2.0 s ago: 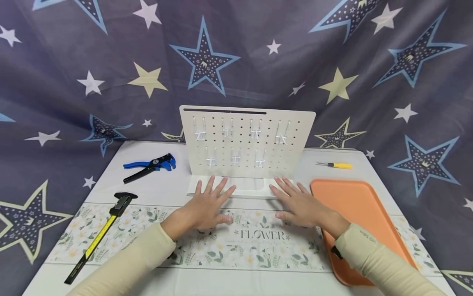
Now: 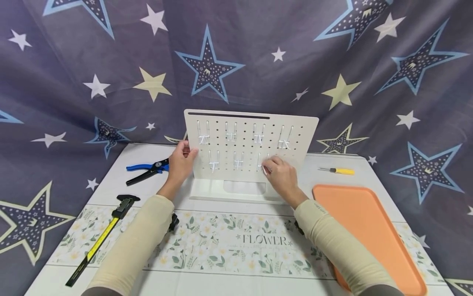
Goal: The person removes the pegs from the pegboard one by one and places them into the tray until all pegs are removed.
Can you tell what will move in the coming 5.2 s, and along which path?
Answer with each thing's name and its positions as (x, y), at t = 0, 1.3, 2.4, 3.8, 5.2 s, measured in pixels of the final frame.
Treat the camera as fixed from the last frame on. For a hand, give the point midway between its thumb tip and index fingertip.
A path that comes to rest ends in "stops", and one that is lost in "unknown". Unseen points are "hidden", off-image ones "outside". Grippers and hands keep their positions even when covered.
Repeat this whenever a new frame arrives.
white wire peg hook: (262, 165) (304, 174) (327, 197) stops
right hand: (260, 165) (300, 176) (321, 197) (315, 168) (237, 163)

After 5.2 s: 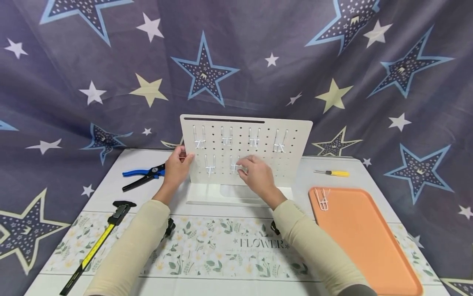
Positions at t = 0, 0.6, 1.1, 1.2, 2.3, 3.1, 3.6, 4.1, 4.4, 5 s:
white wire peg hook: (234, 166) (234, 166) (234, 165) (235, 165) (269, 173) (322, 168) (341, 181) (338, 197) stops
right hand: (233, 167) (231, 166) (230, 166) (230, 166) (264, 175) (316, 168) (334, 181) (331, 197) stops

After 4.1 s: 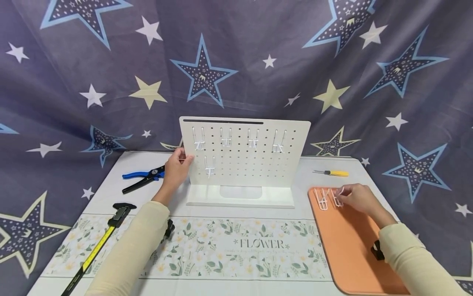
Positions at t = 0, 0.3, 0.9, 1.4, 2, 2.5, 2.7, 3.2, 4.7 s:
right hand: (331, 196) (330, 198) (331, 198) (339, 178) (307, 171) (268, 177) (255, 177) (230, 171) (205, 170)

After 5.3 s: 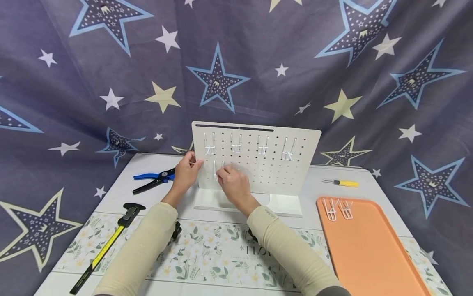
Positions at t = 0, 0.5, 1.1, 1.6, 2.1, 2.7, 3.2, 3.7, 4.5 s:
white wire peg hook: (219, 170) (219, 170) (220, 170) (240, 174) (279, 183) (338, 176) (365, 193) (363, 209) (362, 213)
right hand: (214, 174) (213, 174) (216, 173) (236, 178) (275, 186) (333, 178) (359, 195) (357, 209) (359, 213)

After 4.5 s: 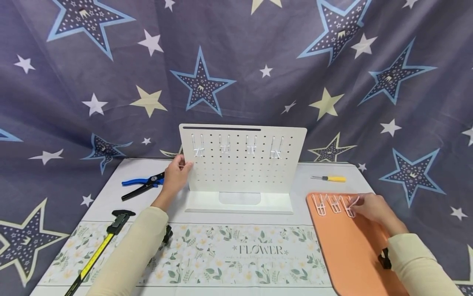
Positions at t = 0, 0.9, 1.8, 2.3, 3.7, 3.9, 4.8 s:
white wire peg hook: (276, 149) (276, 149) (276, 148) (276, 148) (300, 152) (314, 152) (364, 176)
right hand: (346, 207) (318, 165) (274, 152) (271, 151) (295, 156) (310, 156) (359, 179)

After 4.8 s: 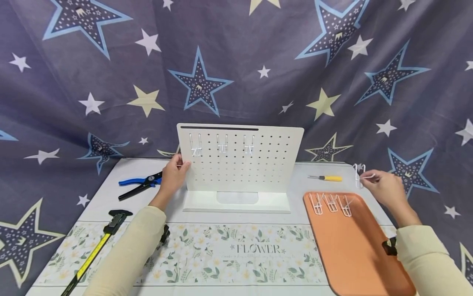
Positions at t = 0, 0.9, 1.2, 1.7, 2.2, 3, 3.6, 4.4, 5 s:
white wire peg hook: (360, 175) (358, 205) stops
right hand: (355, 178) (353, 206) (353, 208) (355, 206) (361, 187) (314, 164) (265, 153) (245, 147) (244, 147)

